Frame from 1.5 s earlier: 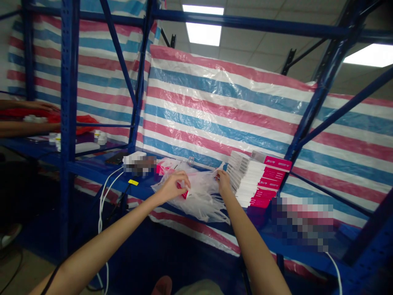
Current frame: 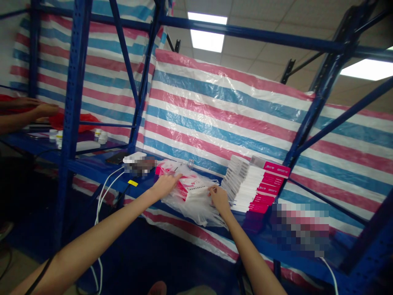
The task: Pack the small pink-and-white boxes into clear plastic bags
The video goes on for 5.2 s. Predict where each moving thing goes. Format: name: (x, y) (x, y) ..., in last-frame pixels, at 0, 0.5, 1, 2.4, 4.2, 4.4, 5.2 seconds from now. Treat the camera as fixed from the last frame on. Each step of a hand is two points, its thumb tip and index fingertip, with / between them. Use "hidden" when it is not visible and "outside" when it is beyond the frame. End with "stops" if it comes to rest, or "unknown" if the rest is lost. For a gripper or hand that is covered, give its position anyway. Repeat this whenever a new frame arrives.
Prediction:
pink-and-white box pack: (193, 188) (193, 188) (191, 187) (190, 187) (189, 188) (200, 179) (256, 135)
clear plastic bag: (196, 194) (193, 193) (191, 192) (188, 195) (189, 196) (190, 197) (193, 190)
left hand: (176, 181)/(181, 175) (173, 178)/(175, 181) (168, 185)/(179, 174) (176, 193)/(175, 176) (177, 185)/(176, 173) (176, 183)/(175, 175) (203, 190)/(198, 186)
right hand: (211, 188)/(208, 190) (205, 181)/(200, 183) (198, 180)/(195, 182) unknown

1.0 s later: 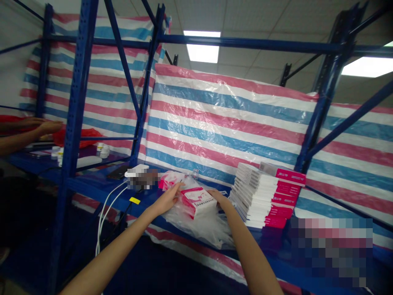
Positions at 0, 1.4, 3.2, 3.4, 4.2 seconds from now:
pink-and-white box pack: (198, 201) (197, 201) (196, 203) (208, 192) (265, 141)
left hand: (173, 200)/(184, 187) (182, 209)/(180, 189) (182, 200)/(181, 186) (181, 198)/(180, 188) (212, 204)/(206, 200)

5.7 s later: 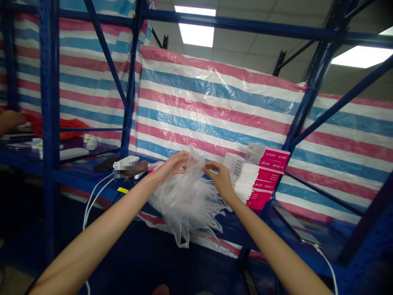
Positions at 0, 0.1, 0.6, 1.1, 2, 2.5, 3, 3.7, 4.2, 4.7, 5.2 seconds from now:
clear plastic bag: (189, 179) (188, 181) (192, 163) (186, 165) (186, 197) (186, 200) (196, 185) (194, 192) (192, 191) (187, 197) (183, 198)
left hand: (191, 158)/(193, 160) (191, 153)/(194, 158) (168, 134)/(167, 136) (154, 127)/(159, 133) (173, 190)/(176, 181) (172, 193)/(177, 185) (155, 158)/(162, 158) (199, 149)/(198, 151) (180, 156)/(181, 161) (163, 169)/(167, 168) (169, 200)/(152, 195)
right hand: (203, 168)/(203, 167) (203, 170)/(203, 169) (216, 172)/(216, 170) (221, 166)/(223, 168) (198, 204)/(205, 191) (197, 205)/(195, 205) (247, 174)/(248, 175) (229, 178)/(226, 170) (216, 159)/(215, 162) (202, 179)/(201, 180) (192, 180)/(193, 174)

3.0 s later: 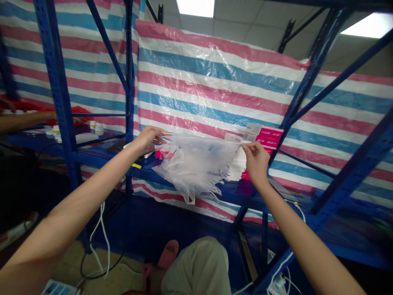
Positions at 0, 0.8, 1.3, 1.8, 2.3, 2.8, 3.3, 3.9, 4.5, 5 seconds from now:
clear plastic bag: (200, 157) (198, 162) (196, 164) (191, 171) (187, 172) (191, 171) stops
clear plastic bag: hidden hidden hidden hidden (164, 147) (164, 147) (164, 147) (173, 150) (172, 151) (170, 151)
left hand: (164, 135)/(169, 136) (202, 125)/(201, 127) (185, 133)/(185, 138) (169, 148)/(172, 147) (177, 172)/(162, 169) (191, 177)/(178, 167) (177, 150)/(183, 144) (169, 146)/(169, 145) (178, 150)/(167, 140) (178, 150)/(169, 142)
right hand: (242, 146)/(243, 147) (227, 149)/(225, 145) (216, 137)/(215, 140) (203, 157)/(203, 158) (195, 158)/(195, 153) (186, 162)/(187, 153) (185, 169)/(184, 160) stops

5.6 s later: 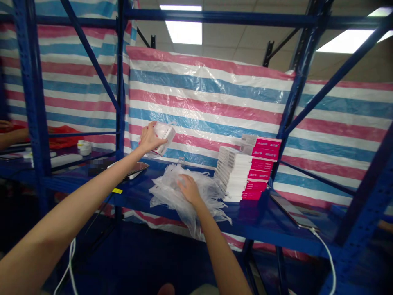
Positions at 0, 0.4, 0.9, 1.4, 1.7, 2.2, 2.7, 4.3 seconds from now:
pink-and-white box pack: (161, 138) (191, 161) (187, 187) stops
clear plastic bag: (163, 139) (191, 163) (184, 186) (189, 183) (187, 185) (187, 182) (185, 192) (183, 194)
left hand: (167, 140)/(156, 123) (192, 177)/(196, 150) (190, 177)/(190, 170) (174, 176)/(176, 171) (180, 173)/(182, 172) (177, 176)/(188, 169) (163, 189)/(172, 187) (172, 179)/(176, 173)
right hand: (179, 181)/(179, 175) (209, 163)/(207, 158) (194, 178)/(192, 175) (209, 174)/(206, 172) (202, 174)/(198, 173) (190, 180)/(187, 175) (201, 192)/(201, 194) (202, 183)/(201, 179)

